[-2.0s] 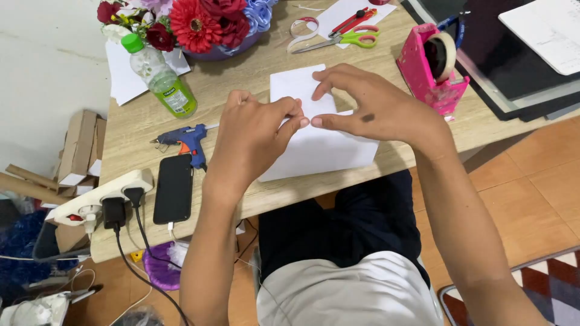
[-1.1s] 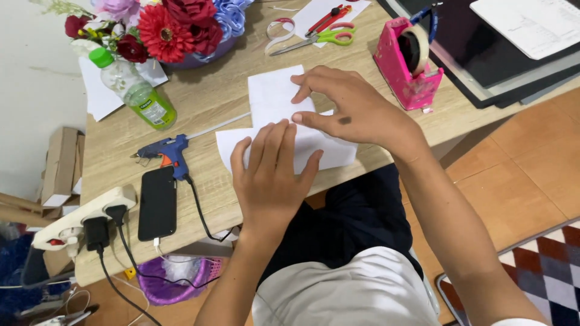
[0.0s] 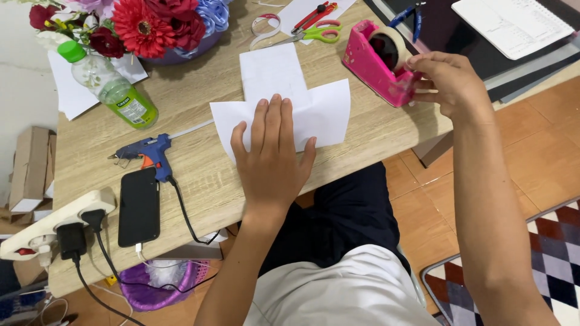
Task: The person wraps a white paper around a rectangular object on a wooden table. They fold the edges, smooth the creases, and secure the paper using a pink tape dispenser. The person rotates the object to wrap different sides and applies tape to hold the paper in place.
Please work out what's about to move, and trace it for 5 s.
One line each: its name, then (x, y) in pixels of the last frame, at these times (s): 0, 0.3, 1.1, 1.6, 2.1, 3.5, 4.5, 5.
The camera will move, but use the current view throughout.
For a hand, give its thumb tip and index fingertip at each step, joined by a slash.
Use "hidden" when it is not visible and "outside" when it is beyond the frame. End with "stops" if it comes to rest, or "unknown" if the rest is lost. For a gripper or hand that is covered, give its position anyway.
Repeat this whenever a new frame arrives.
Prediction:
pink tape dispenser: (381, 62) (377, 63) (369, 67) (360, 83) (359, 86) (345, 89) stops
left hand: (311, 134)/(286, 101) (311, 134)/(287, 101) (309, 135)/(285, 102) (308, 136)/(285, 103) (306, 135)/(283, 103) (251, 102)/(260, 105) (262, 90)/(262, 99) (261, 93)/(264, 101)
right hand: (411, 62)/(407, 66) (417, 56)/(415, 59) (417, 69)/(415, 70) (407, 73)/(401, 84) (415, 67)/(413, 73) (307, 91)/(334, 39) (289, 96)/(284, 91) (287, 98)/(284, 93)

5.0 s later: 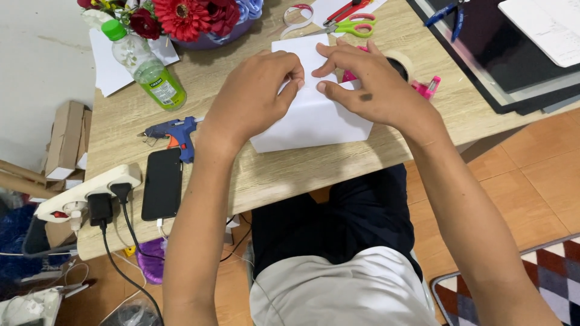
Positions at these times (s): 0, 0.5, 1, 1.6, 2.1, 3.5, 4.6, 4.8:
box wrapped in white paper: (309, 94) (311, 95) (312, 95) (315, 97) (301, 95) (279, 119) stops
pink tape dispenser: (397, 76) (397, 76) (397, 76) (397, 76) (397, 76) (400, 95) stops
strip of clear tape: hidden hidden hidden hidden hidden hidden (344, 154) (303, 134)
left hand: (292, 81)/(295, 90) (305, 86)/(296, 90) (306, 79)/(296, 58) (310, 72)/(305, 68) (342, 128)/(305, 102) (392, 110)/(389, 92) (349, 179)/(326, 139) (322, 180)/(298, 137)
right hand: (318, 88)/(316, 83) (318, 89)/(318, 84) (318, 90)/(327, 86) (320, 90)/(317, 83) (330, 38)/(311, 41) (396, 140)/(420, 107) (345, 177)/(340, 125) (314, 136)/(303, 123)

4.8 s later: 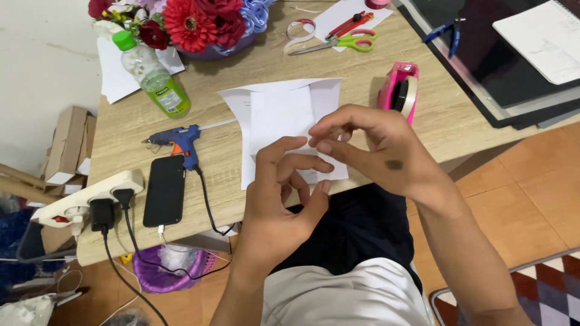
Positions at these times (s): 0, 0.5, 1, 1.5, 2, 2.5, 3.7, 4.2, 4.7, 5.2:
box wrapped in white paper: (284, 125) (284, 125) (281, 134) (283, 134) (284, 133) (285, 135) (288, 102) stops
strip of clear tape: (310, 142) (258, 85) (247, 86) (248, 94) (251, 99) (251, 101) hidden hidden hidden hidden
strip of clear tape: hidden hidden hidden hidden hidden hidden hidden hidden (401, 141) (370, 177)
left hand: (328, 188)/(305, 145) (241, 118)/(238, 77) (282, 135)/(234, 74) (280, 134)/(251, 113) (278, 134)/(253, 120) (272, 130)/(248, 120) (232, 141)/(241, 114) (403, 124)/(406, 97) (404, 159)/(399, 128) (349, 183)/(348, 181)
right hand: (321, 145)/(310, 132) (283, 84)/(286, 78) (251, 72)/(250, 70) (253, 77)/(250, 77) (252, 80)/(239, 56) (256, 86)/(242, 43) (325, 128)/(322, 122) (405, 148)/(411, 135) (401, 141)/(408, 133) (386, 168)/(386, 154)

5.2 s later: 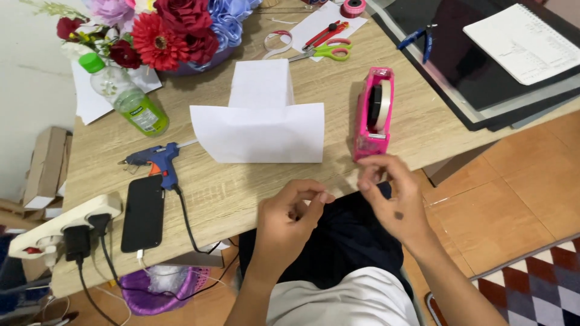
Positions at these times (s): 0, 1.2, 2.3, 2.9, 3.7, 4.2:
strip of clear tape: (345, 188) (223, 122) (213, 102) (223, 98) (231, 92) hidden
left hand: (323, 197)/(322, 195) (219, 141)/(232, 125) (205, 121)/(222, 120) (225, 121)/(222, 118) (229, 128)/(233, 95) (225, 147)/(228, 121)
right hand: (362, 178)/(361, 164) (215, 102)/(223, 108) (211, 79)/(217, 83) (227, 83)/(230, 86) (230, 89)/(229, 36) (244, 90)/(267, 68)

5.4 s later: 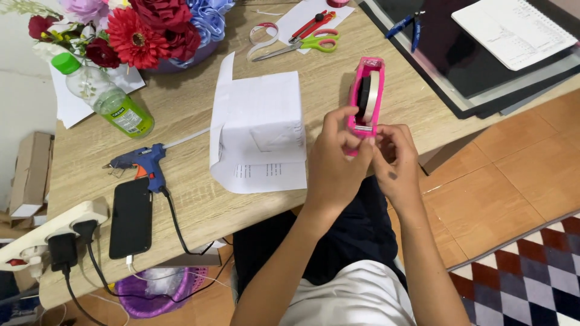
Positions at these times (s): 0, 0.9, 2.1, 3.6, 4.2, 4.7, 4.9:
strip of clear tape: (370, 138) (305, 172) (196, 131) (211, 107) (217, 106) stops
left hand: (371, 145)/(359, 112) (307, 178)/(298, 169) (152, 161)/(168, 135) (201, 144)/(209, 127) (202, 146)/(209, 131) stops
right hand: (366, 140)/(372, 131) (306, 199)/(303, 157) (203, 120)/(203, 122) (204, 80)/(211, 87) (220, 84)/(225, 82) (217, 92)/(232, 46) (222, 80)/(238, 52)

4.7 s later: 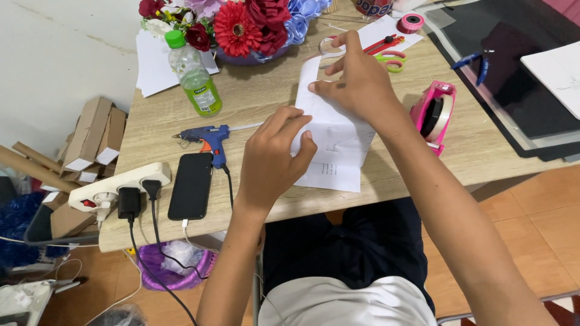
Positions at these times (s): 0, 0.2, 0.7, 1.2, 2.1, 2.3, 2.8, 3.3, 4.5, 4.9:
box wrapped in white paper: (332, 126) (332, 125) (336, 125) (337, 125) (332, 126) (337, 135) (350, 134) (348, 137) stops
left hand: (302, 133)/(308, 120) (305, 132)/(309, 121) (308, 136)/(309, 119) (324, 132)/(309, 118) (294, 120)/(287, 94) (294, 131)/(310, 102) (296, 160)/(313, 144) (293, 172)/(307, 158) (299, 154)/(306, 151) (304, 146)/(308, 139)
right hand: (310, 88)/(334, 50) (316, 79)/(335, 57) (310, 100)/(320, 71) (337, 100)/(313, 94) (338, 147)/(343, 114) (355, 154)/(350, 134) (349, 154)/(328, 135) (309, 138)/(311, 128) stops

